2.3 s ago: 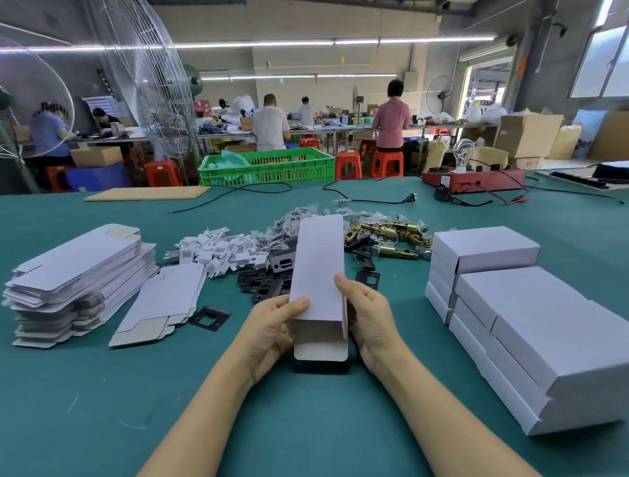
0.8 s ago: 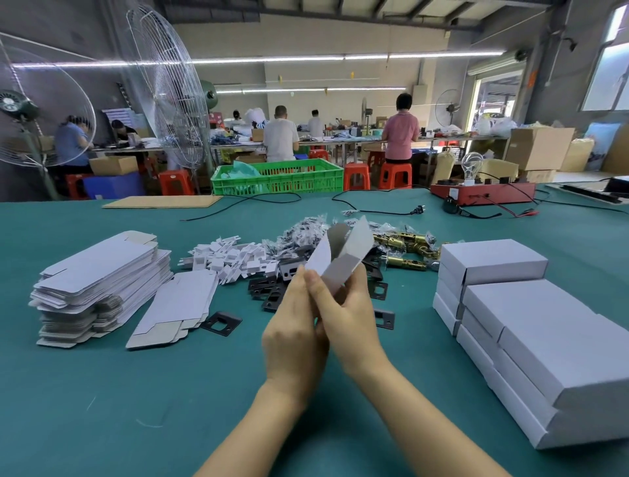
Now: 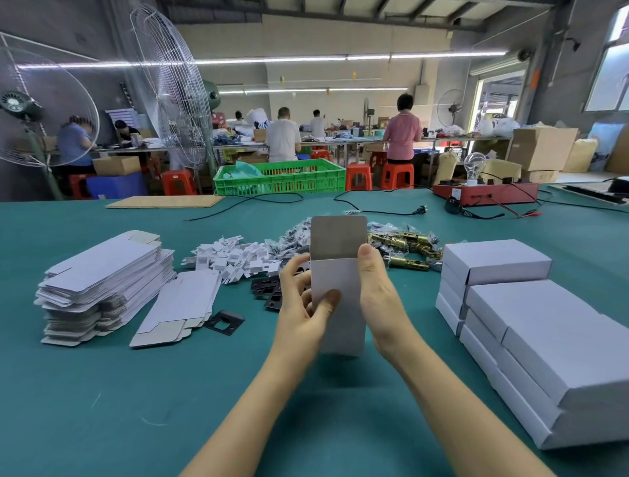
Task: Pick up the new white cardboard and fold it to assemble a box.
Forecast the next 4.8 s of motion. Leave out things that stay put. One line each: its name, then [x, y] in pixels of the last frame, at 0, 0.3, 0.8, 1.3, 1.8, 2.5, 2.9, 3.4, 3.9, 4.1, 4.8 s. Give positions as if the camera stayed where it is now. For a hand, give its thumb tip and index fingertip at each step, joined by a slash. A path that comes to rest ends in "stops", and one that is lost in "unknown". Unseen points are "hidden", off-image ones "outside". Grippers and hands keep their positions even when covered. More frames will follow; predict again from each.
white cardboard box: [338, 295] [344, 296] [332, 299] [332, 302] [335, 307] [336, 305] [338, 309] [341, 313] [341, 315] [341, 315] [321, 292]
left hand: [337, 290]/[317, 255] [339, 289]/[332, 242] [309, 260]/[313, 259] [309, 259]/[305, 233] [313, 259]/[321, 258] [313, 248]/[310, 228] [315, 247]/[324, 242] [326, 255]/[336, 254] [316, 261]/[337, 259] [317, 266]/[336, 261] [299, 263]/[296, 245]
right hand: [361, 245]/[335, 251] [380, 239]/[337, 241] [358, 240]/[317, 247] [346, 256]/[333, 234] [355, 256]/[333, 258] [341, 245]/[337, 233] [343, 246]/[338, 241] [350, 246]/[345, 253] [350, 255]/[344, 250] [351, 257]/[343, 251] [327, 256]/[323, 274]

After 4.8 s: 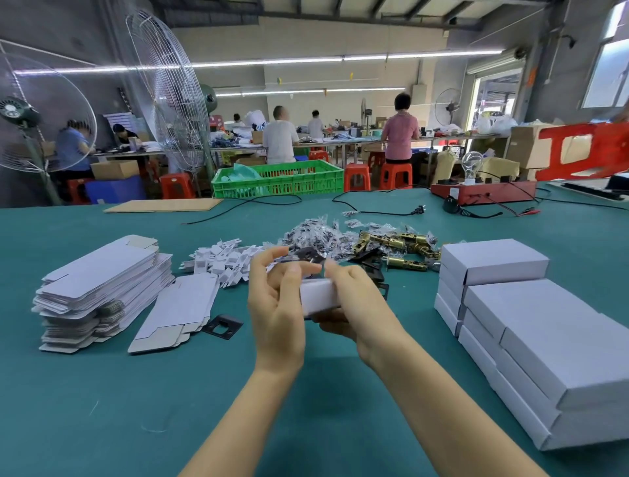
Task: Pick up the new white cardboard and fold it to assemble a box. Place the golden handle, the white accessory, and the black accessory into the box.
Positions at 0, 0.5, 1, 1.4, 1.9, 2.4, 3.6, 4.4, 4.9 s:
white cardboard box: [318, 296] [315, 298] [306, 302] [301, 300] [299, 300] [299, 299] [300, 298] [308, 301] [328, 304]
golden latch handle: [404, 264] [404, 264] [404, 264] [404, 264] [404, 264] [404, 264] [392, 263] [369, 281] [357, 232]
black strike plate: hidden [385, 319] [385, 319] [385, 319] [354, 314] [367, 283] [389, 345] stops
left hand: [295, 267]/[292, 249] [322, 298]/[311, 289] [316, 306]/[306, 292] [310, 300]/[298, 292] [308, 297]/[298, 294] [310, 299]/[299, 295] [309, 300]/[301, 294] [320, 302]/[307, 299] [337, 314]/[327, 303]
right hand: [324, 260]/[320, 277] [333, 309]/[327, 291] [345, 303]/[341, 298] [406, 298]/[401, 289] [366, 310]/[363, 311] [368, 281]/[368, 284] [404, 269]/[408, 257] [377, 257]/[390, 256] [374, 198]/[388, 206]

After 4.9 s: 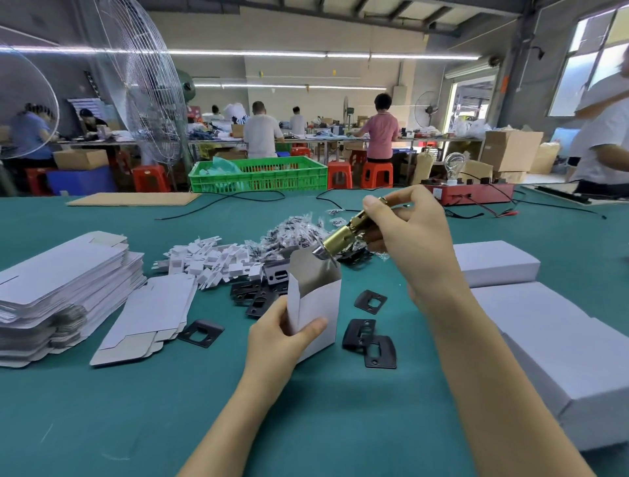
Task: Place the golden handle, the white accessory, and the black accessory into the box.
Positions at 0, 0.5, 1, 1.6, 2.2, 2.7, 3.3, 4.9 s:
golden latch handle: [350, 232] [336, 256] [325, 273] hidden hidden hidden hidden hidden
black strike plate: [359, 334] [359, 334] [359, 334] [359, 334] [355, 335] [360, 314] [362, 247] hidden
left hand: [325, 319]/[315, 307] [327, 319]/[318, 301] [328, 320]/[318, 313] [321, 315]/[304, 320] [322, 315]/[311, 309] [322, 317]/[311, 306] [323, 317]/[313, 303] unknown
right hand: [368, 195]/[383, 204] [340, 220]/[357, 223] [317, 250]/[340, 244] [328, 252]/[338, 262] [344, 320]/[357, 308] [358, 303]/[358, 299] [375, 222]/[374, 232] [208, 273]/[205, 278]

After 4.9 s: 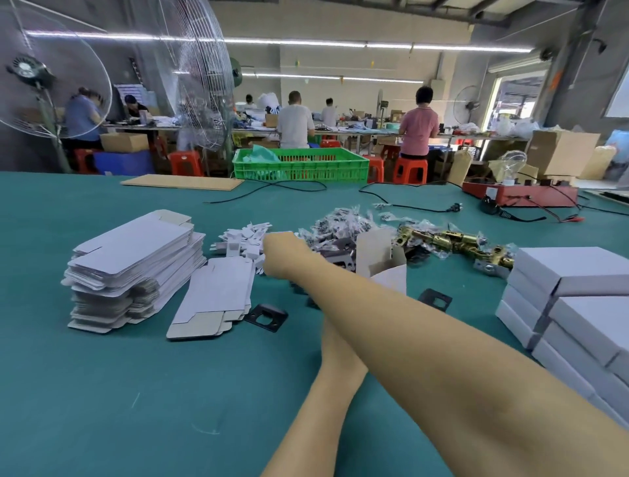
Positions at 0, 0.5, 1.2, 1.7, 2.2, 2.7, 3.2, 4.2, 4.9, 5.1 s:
black strike plate: hidden [434, 323] [434, 323] [434, 323] [434, 323] [433, 323] [421, 324] [422, 324] [446, 260] [451, 243]
white plastic accessory: hidden hidden [422, 232] [393, 261] hidden hidden hidden hidden hidden hidden
right hand: [277, 258]/[275, 263] [273, 278]/[270, 268] [427, 225]/[434, 220] [401, 256]/[400, 248] [401, 271]/[396, 259] [439, 320]/[462, 319] [439, 315]/[432, 311] [400, 325]/[412, 314] [461, 250]/[450, 250] [466, 230]/[457, 233]

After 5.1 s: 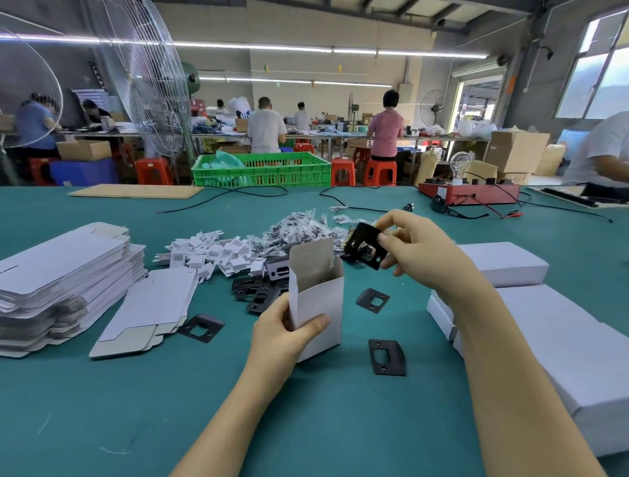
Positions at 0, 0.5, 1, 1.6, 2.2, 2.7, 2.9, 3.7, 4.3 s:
white cardboard box: [317, 305] [317, 305] [320, 308] [318, 308] [299, 300] [296, 298] [296, 299] [298, 302] [324, 301]
black strike plate: [366, 245] [341, 224] [337, 259] hidden hidden hidden hidden hidden hidden
small clear bag of screws: hidden hidden hidden hidden hidden hidden hidden [358, 288] [345, 263]
left hand: [328, 320]/[320, 297] [325, 319]/[318, 298] [330, 322]/[322, 298] [330, 323]/[320, 295] [314, 309]/[303, 294] [313, 309]/[301, 295] [314, 307]/[300, 295] [312, 308]/[299, 290] [331, 323]/[318, 314]
right hand: [381, 232]/[373, 235] [357, 223]/[344, 227] [349, 245]/[343, 252] [348, 240]/[345, 241] [342, 257]/[341, 249] [328, 263]/[331, 249] [327, 260]/[330, 258] [356, 282]/[359, 282] [348, 243]/[363, 243]

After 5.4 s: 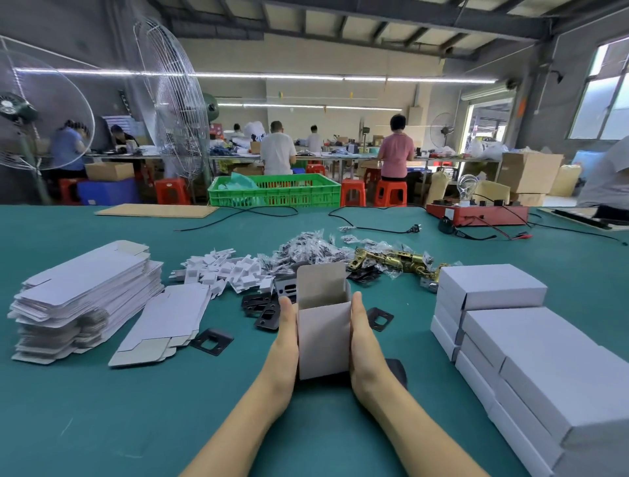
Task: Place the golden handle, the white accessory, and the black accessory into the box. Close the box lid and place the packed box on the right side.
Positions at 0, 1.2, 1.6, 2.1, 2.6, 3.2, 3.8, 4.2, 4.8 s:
white cardboard box: [324, 332] [323, 340] [317, 334] [318, 338] [318, 339] [326, 332] [357, 283] [535, 300] [512, 323]
left hand: [296, 297]/[333, 300] [314, 308]/[320, 304] [290, 295]/[296, 280] [301, 302]/[315, 294] [302, 308]/[311, 308] [315, 322]/[317, 304] [284, 302]/[302, 298] [314, 319]/[327, 327] [310, 318]/[321, 336]
right hand: [346, 290]/[314, 299] [340, 304]/[329, 302] [324, 295]/[325, 286] [341, 304]/[333, 294] [335, 306]/[331, 303] [332, 302]/[345, 302] [334, 307]/[354, 237] [495, 295]/[555, 283] [476, 311]/[528, 296]

